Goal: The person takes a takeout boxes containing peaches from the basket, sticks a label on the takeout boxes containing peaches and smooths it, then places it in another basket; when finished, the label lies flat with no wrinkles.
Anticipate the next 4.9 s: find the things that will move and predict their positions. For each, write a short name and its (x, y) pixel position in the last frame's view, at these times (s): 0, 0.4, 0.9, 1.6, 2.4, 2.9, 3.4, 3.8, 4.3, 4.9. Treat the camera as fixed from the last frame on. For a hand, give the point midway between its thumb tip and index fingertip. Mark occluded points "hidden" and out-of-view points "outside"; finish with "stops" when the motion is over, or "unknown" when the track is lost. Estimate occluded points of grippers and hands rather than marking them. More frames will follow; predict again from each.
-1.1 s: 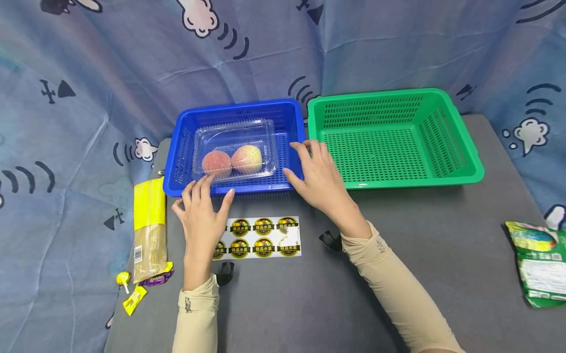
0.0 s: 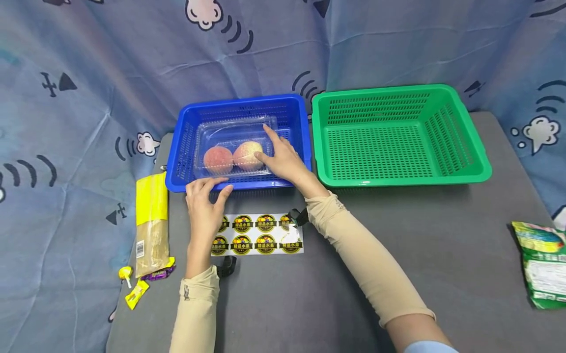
clear plastic takeout box with two peaches: (237, 148) (237, 148) (241, 143) (259, 130) (329, 142) (354, 187) (369, 229) (370, 239) (368, 239) (364, 236)
right hand: (269, 138) (269, 139) (273, 131) (298, 120) (395, 134) (421, 179) (437, 225) (431, 235) (423, 232) (419, 228)

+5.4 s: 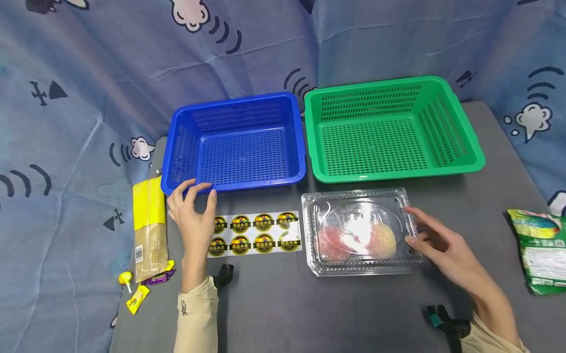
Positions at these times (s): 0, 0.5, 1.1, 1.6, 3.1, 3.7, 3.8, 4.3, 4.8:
white sheet of black and yellow labels: (253, 234) (253, 234) (252, 231) (250, 231) (267, 228) (269, 233) (269, 233) (274, 229) (271, 223)
black and yellow oval label: (218, 226) (218, 226) (215, 228) (213, 226) (258, 216) (272, 219) (272, 218) (276, 213) (286, 210)
left hand: (222, 188) (213, 210) (226, 226) (222, 225) (254, 213) (268, 214) (270, 214) (272, 213) (257, 210)
right hand: (416, 223) (438, 213) (416, 218) (406, 220) (327, 228) (290, 217) (291, 217) (296, 214) (306, 212)

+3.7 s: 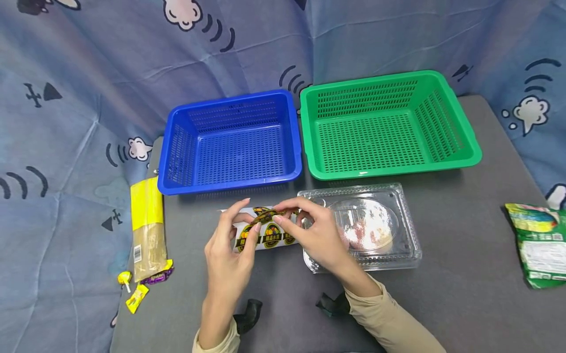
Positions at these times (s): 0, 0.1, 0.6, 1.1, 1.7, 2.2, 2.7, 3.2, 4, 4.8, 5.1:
white sheet of black and yellow labels: (264, 230) (263, 231) (268, 227) (265, 221) (250, 222) (250, 226) stops
black and yellow oval label: (265, 217) (266, 216) (269, 211) (280, 208) (333, 202) (360, 211) (356, 222) stops
left hand: (263, 212) (265, 212) (267, 211) (252, 208) (219, 207) (218, 215) (238, 212) (302, 217) (319, 220) stops
right hand: (285, 215) (286, 215) (292, 212) (301, 209) (353, 203) (376, 207) (371, 218) (366, 218) (367, 218) (360, 218) (362, 215)

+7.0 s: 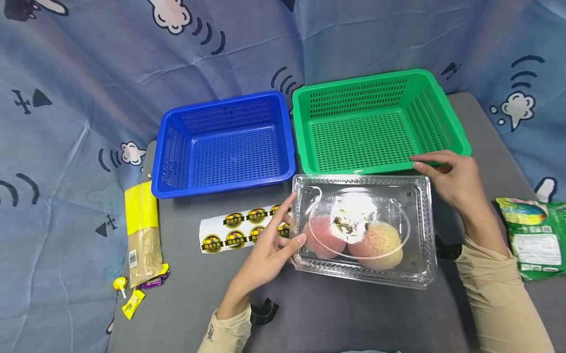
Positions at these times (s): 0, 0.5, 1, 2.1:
clear plastic takeout box with two peaches: (363, 229) (376, 173) (381, 126) (361, 121)
black and yellow oval label: (350, 222) (363, 167) (370, 122) (361, 113)
left hand: (309, 215) (315, 171) (324, 129) (332, 114)

